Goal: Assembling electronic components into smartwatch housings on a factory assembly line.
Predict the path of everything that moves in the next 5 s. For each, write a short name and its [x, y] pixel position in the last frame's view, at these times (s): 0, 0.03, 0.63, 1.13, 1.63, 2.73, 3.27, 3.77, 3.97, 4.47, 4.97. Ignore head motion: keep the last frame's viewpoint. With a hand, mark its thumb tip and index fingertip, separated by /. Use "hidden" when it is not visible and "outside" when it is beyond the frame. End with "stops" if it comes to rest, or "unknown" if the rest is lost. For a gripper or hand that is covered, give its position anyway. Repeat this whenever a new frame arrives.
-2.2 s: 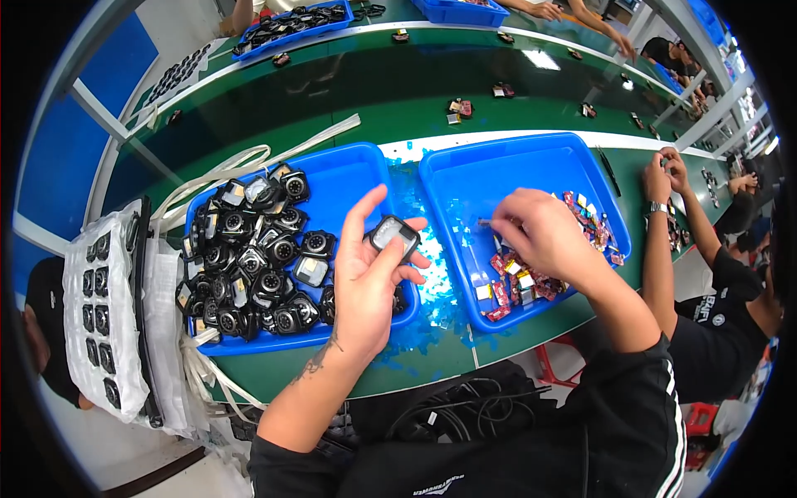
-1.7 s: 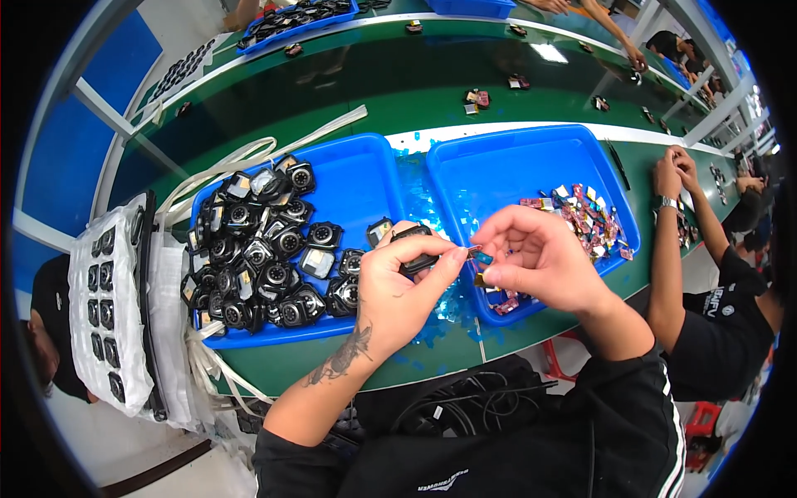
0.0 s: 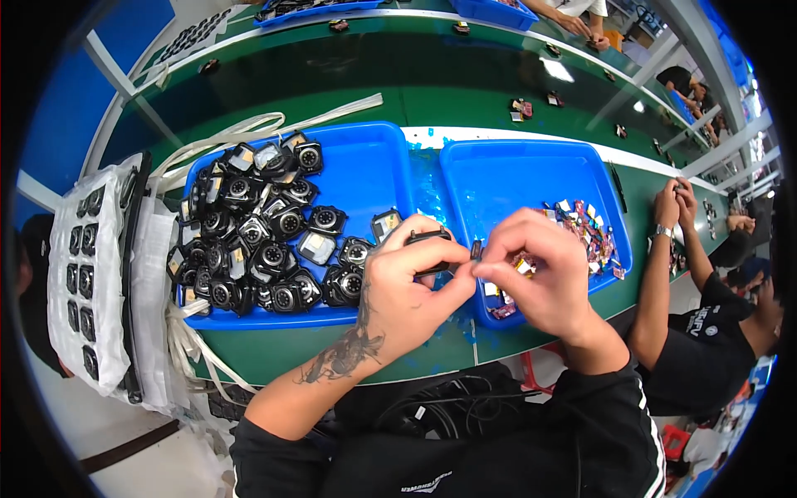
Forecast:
black smartwatch housing: [430, 249] [428, 248] [436, 246] [435, 221] [420, 227] [469, 234] [472, 237] [461, 224] [471, 224] [473, 231] [476, 263]
red circuit board with wired parts: [478, 253] [478, 252] [496, 267] [462, 270] [468, 288] [477, 277] [464, 287] [454, 264] [466, 267] [488, 261] [500, 281]
left hand: [467, 269]/[466, 258] [466, 265]/[464, 256] [473, 266]/[473, 264] [441, 239]/[443, 199] [427, 224]/[423, 200] [469, 264]/[476, 206] [465, 263]/[479, 212] [452, 234]/[457, 199] [458, 242]/[455, 201] [466, 263]/[482, 230] [480, 284]/[486, 271]
right hand: [478, 267]/[491, 263] [482, 265]/[494, 260] [488, 237]/[470, 222] [491, 253]/[484, 240] [492, 265]/[491, 248] [483, 255]/[487, 246] [481, 252]/[508, 254] [459, 284]/[483, 249] [463, 279]/[477, 249] [506, 273]/[507, 254] [517, 274]/[521, 267]

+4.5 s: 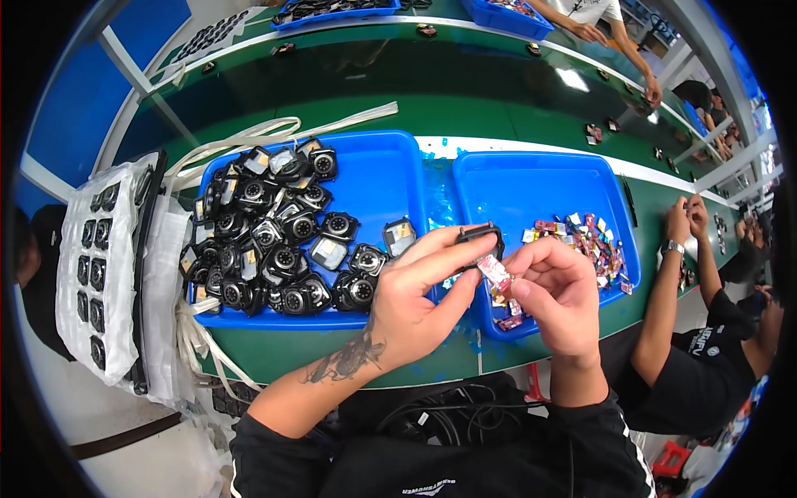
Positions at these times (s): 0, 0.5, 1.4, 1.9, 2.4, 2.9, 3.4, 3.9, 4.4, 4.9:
black smartwatch housing: [481, 242] [481, 273] [483, 252] [482, 258] [490, 221] [490, 152] [488, 111] stops
red circuit board with wired parts: [494, 271] [504, 291] [488, 269] [477, 275] [489, 245] [489, 159] [485, 111] stops
black smartwatch housing: [400, 237] [400, 237] [400, 237] [400, 237] [400, 237] [400, 237] [422, 229] [441, 242] [410, 225] [406, 232]
left hand: [472, 273]/[489, 241] [485, 294]/[491, 281] [477, 281]/[493, 244] [475, 278]/[483, 229] [473, 273]/[445, 198] [485, 327]/[508, 326] [411, 219]/[416, 197] [442, 250]/[442, 209] [435, 255]/[438, 244] [436, 263]/[437, 253]
right hand: [511, 284]/[513, 265] [522, 286]/[526, 279] [493, 271]/[516, 255] [483, 272]/[504, 242] [489, 225]/[493, 183] [445, 140]/[450, 122] [426, 240]/[434, 218] [564, 242]/[561, 225] [502, 259]/[500, 257] [473, 282]/[482, 279]

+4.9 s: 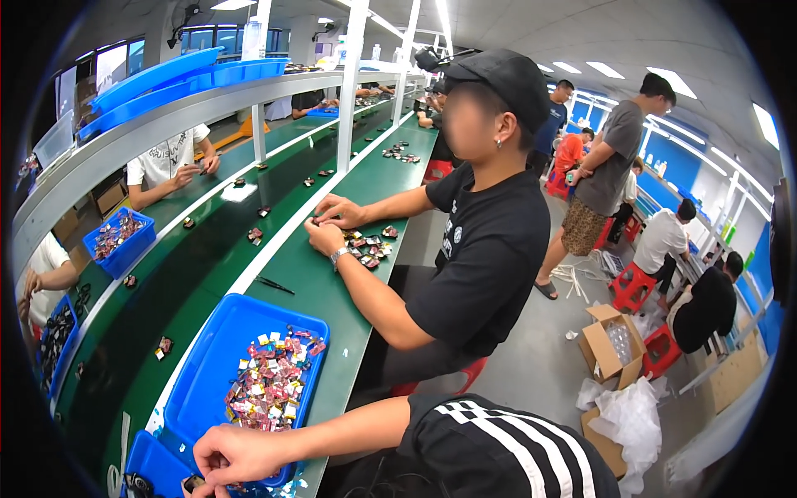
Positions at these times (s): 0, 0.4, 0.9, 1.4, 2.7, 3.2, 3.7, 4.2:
black smartwatch housing: [193, 484] [193, 482] [192, 480] [192, 477] [204, 464] [206, 466] [179, 467] [201, 477]
red circuit board with wired parts: hidden hidden hidden [205, 467] [216, 479] [223, 480] [196, 470] [209, 472]
left hand: [217, 484]/[213, 479] [226, 487]/[223, 483] [189, 475]/[189, 471] [202, 475]/[206, 470] [218, 476]/[192, 453] [222, 480]/[194, 456] [195, 480]/[177, 458] [217, 479]/[210, 474]
right hand: [217, 486]/[222, 479] [222, 483]/[221, 482] [193, 445]/[193, 439] [207, 482]/[183, 463] [209, 468]/[204, 466] stops

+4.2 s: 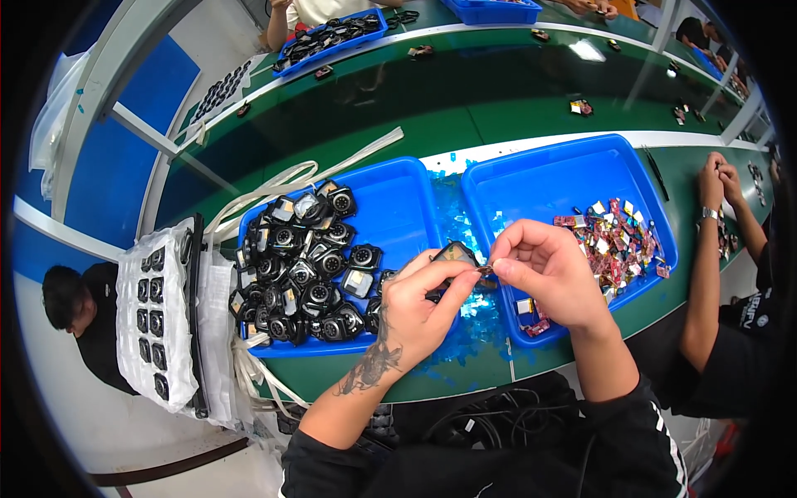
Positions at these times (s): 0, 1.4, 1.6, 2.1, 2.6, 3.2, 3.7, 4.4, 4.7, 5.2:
black smartwatch housing: [453, 261] [460, 252] [464, 258] [450, 196] [478, 157] [514, 107] stops
red circuit board with wired parts: [486, 273] [473, 270] [476, 275] [462, 218] [488, 172] [520, 110] stops
black smartwatch housing: hidden hidden hidden hidden hidden [385, 239] [433, 244] [444, 246] [447, 247] [455, 251]
red circuit board with wired parts: hidden hidden hidden hidden hidden hidden hidden hidden [593, 212] [505, 265]
left hand: [472, 279]/[469, 268] [464, 274]/[444, 252] [465, 276]/[439, 253] [474, 273]/[429, 219] [503, 307]/[508, 284] [395, 240]/[408, 223] [439, 252]/[437, 215] [461, 260]/[471, 246] [465, 262]/[474, 246] [495, 288]/[488, 258]
right hand: [494, 269]/[495, 258] [482, 264]/[502, 258] [481, 266]/[500, 254] [483, 182]/[485, 150] [439, 147]/[434, 130] [422, 239]/[423, 238] [604, 203]/[605, 198] [591, 211]/[591, 203] [599, 202]/[594, 190] [510, 258]/[518, 249]

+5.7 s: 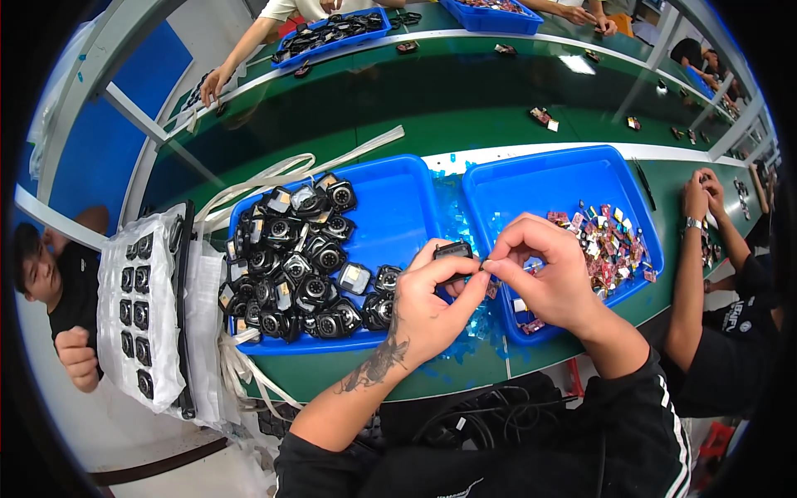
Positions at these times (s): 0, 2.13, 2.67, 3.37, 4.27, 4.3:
black smartwatch housing: [453, 258] [458, 250] [480, 245] [500, 244] [486, 232] [487, 233]
red circuit board with wired parts: [491, 283] [483, 273] [494, 275] [510, 278] [492, 263] [490, 263]
left hand: [484, 278]/[481, 268] [454, 252]/[442, 229] [475, 268]/[471, 233] [478, 275]/[474, 232] [445, 254]/[440, 214] [444, 257]/[441, 217]
right hand: [495, 265]/[499, 259] [482, 275]/[479, 263] [488, 262]/[487, 250] [493, 263]/[494, 254] [489, 277]/[493, 257] [488, 277]/[492, 258]

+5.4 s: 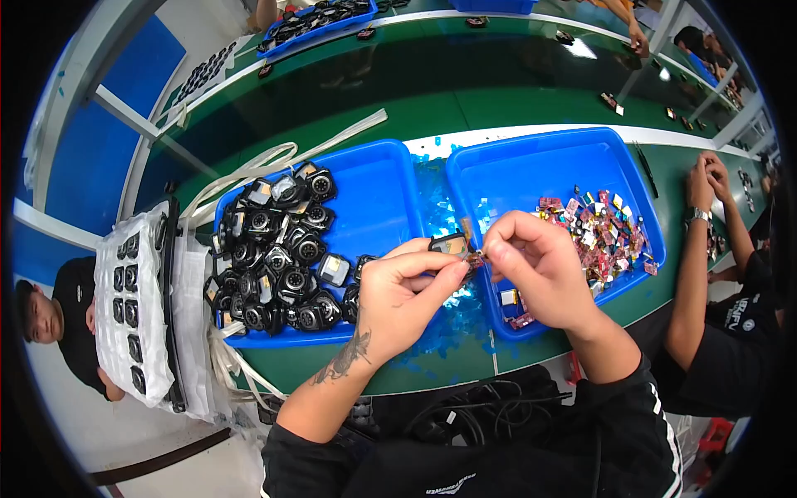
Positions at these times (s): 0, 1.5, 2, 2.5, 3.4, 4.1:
black smartwatch housing: [450, 247] [421, 255] [445, 91] [492, 95] stops
red circuit board with wired parts: [474, 258] [448, 255] [450, 94] [488, 93] stops
black smartwatch housing: hidden hidden hidden hidden [405, 234] [424, 251]
red circuit board with wired parts: hidden hidden hidden hidden [595, 199] [460, 251]
left hand: [460, 272]/[465, 258] [459, 263]/[436, 209] [492, 289]/[496, 255] [458, 291]/[462, 278] [427, 245]/[410, 201] [463, 269]/[459, 257]
right hand: [488, 252]/[487, 254] [475, 259]/[473, 202] [468, 109]/[477, 88] [334, 202]/[323, 173] [605, 195]/[604, 187] [469, 248]/[473, 243]

